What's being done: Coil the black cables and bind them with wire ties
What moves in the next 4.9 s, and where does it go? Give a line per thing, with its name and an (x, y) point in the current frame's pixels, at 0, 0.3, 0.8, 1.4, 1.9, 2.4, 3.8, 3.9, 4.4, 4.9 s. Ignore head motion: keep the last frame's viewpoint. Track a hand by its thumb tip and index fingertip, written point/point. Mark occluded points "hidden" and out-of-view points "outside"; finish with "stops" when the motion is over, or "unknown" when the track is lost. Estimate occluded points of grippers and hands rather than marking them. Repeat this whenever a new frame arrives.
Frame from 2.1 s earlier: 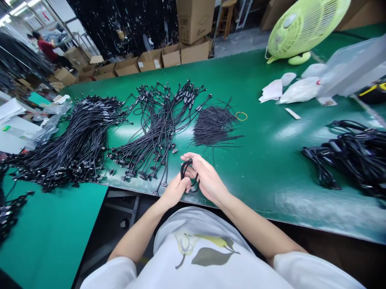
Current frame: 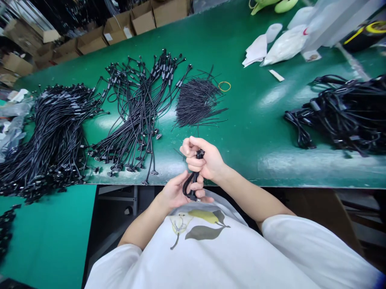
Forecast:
black cable: (194, 176) (193, 171) (187, 188) (184, 186) (185, 171) (189, 179) (170, 149) (172, 148) (187, 153) (175, 175)
black wire tie: hidden hidden hidden hidden hidden hidden (212, 105) (204, 123) hidden hidden
left hand: (192, 171)/(198, 181) (194, 174)/(196, 182) (188, 181)/(194, 192) (189, 175)/(191, 185) (182, 176)/(186, 168) (190, 180)/(190, 186) (172, 152)/(174, 156) (175, 151)/(179, 152) unknown
right hand: (188, 137)/(189, 150) (189, 137)/(187, 150) (193, 183)/(197, 182) (193, 177)/(196, 178) (196, 167)/(198, 168) (193, 179)/(197, 178) (215, 101)/(213, 105) (209, 121)/(209, 127) (183, 168)/(180, 166) (186, 171)/(177, 166)

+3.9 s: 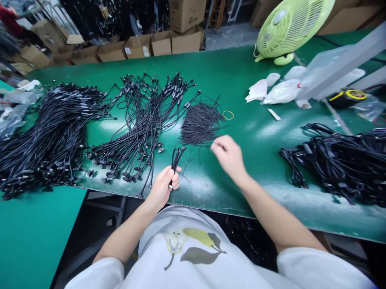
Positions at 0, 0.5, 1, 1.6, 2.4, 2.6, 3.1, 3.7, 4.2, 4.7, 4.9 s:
black cable: (175, 165) (190, 173) (173, 192) (179, 180) (174, 183) (185, 172) (177, 171) (184, 186) outside hidden hidden
black cable: hidden hidden hidden hidden hidden hidden hidden hidden hidden (131, 141) (144, 155)
right hand: (213, 145)/(212, 150) (183, 187)/(180, 184) (185, 189)/(176, 182) (187, 177)/(187, 181) (175, 183)/(184, 191) (185, 172)/(192, 181) (183, 185)/(183, 190) (191, 195)/(192, 197) outside (279, 138)/(267, 132) (163, 145)/(156, 126)

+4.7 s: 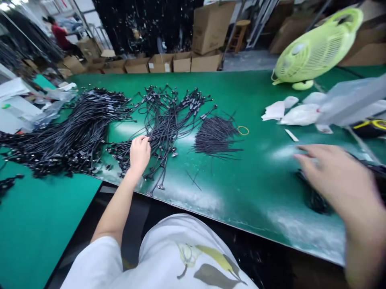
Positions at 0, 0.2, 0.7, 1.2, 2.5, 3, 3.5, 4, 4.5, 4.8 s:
black cable: (151, 141) (166, 153) (144, 146) (183, 157) (189, 177) (197, 186) (199, 189) (203, 187) (199, 190) (194, 173)
left hand: (149, 143)/(151, 140) (164, 164)/(169, 164) (78, 169)/(87, 166) (161, 164)/(167, 168) (196, 185)/(194, 186) (202, 190)/(202, 199) (199, 183)/(204, 193) (203, 189)/(201, 195) (198, 191)/(196, 197) (191, 176)/(192, 184)
right hand: (298, 156)/(285, 150) (182, 147)/(178, 130) (194, 125)/(194, 127) (225, 153)/(226, 153) (196, 164)/(186, 164) (194, 162)/(193, 167) (200, 160)/(202, 164) (205, 170)/(198, 174) (202, 192)/(204, 194) (240, 139)/(241, 136)

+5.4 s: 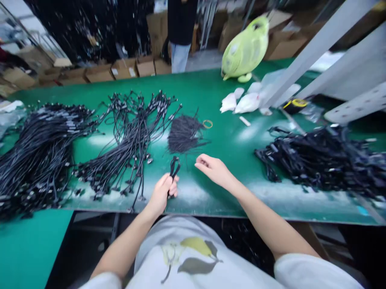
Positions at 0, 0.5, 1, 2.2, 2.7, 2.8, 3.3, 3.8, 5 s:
black cable: (173, 173) (172, 181) (170, 195) (169, 178) (171, 188) (173, 181) (182, 188) (267, 146) hidden
left hand: (173, 177)/(177, 181) (170, 190)/(174, 184) (176, 195)/(172, 198) (172, 196)/(182, 198) (176, 190)/(178, 189) (174, 187)/(176, 184) (179, 189)/(181, 186) (145, 170)/(139, 162) (92, 215)/(100, 201)
right hand: (197, 164)/(199, 167) (170, 196)/(167, 193) (174, 199)/(178, 196) (171, 178)/(177, 184) (173, 193)/(180, 193) (177, 193)/(178, 192) (184, 192)/(187, 191) (275, 149)/(274, 150) (128, 130)/(127, 132)

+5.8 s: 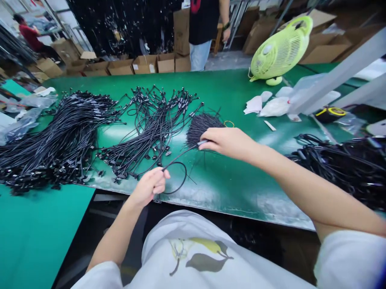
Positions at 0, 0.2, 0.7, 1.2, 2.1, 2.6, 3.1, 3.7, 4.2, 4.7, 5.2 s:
black cable: (175, 163) (162, 145) (176, 151) (185, 168) (189, 182) (196, 186) (183, 176) (181, 175) (207, 182) (206, 181) (200, 189)
left hand: (164, 172)/(169, 178) (134, 155)/(142, 150) (144, 158)/(146, 164) (185, 174)/(187, 178) (196, 193)/(195, 196) (197, 182)/(203, 195) (182, 164)/(183, 171) (177, 163)/(178, 167) (206, 179)/(208, 190) (204, 182)/(199, 192) (199, 189)/(197, 194)
right hand: (199, 146)/(202, 145) (215, 149)/(208, 148) (241, 131)/(232, 132) (192, 173)/(190, 179) (185, 168)/(185, 169) (192, 157)/(190, 164) (189, 168)/(189, 159) (183, 177)/(182, 179) (213, 149)/(200, 161) (208, 186)/(198, 180) (205, 188)/(206, 190)

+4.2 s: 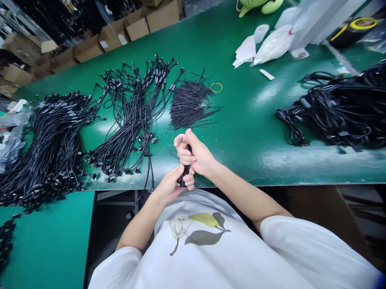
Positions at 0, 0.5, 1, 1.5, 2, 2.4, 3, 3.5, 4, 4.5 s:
black cable: (186, 167) (191, 163) (188, 171) (173, 148) (184, 145) (184, 156) (185, 166) (175, 166) (174, 166) (175, 173)
black wire tie: hidden hidden hidden (200, 95) (191, 153) hidden hidden hidden hidden hidden
left hand: (185, 164)/(191, 173) (189, 165)/(187, 175) (187, 171)/(187, 177) (173, 152)/(176, 159) (183, 151)/(189, 147) (181, 161)/(186, 148) (190, 171)/(187, 154) (163, 164)/(178, 173) (164, 163)/(178, 170) (178, 169)/(184, 161)
right hand: (183, 131)/(175, 146) (193, 168)/(182, 164) (192, 169)/(195, 171) (206, 94)/(201, 95) (195, 147)/(194, 151) (184, 167)/(177, 165) unknown

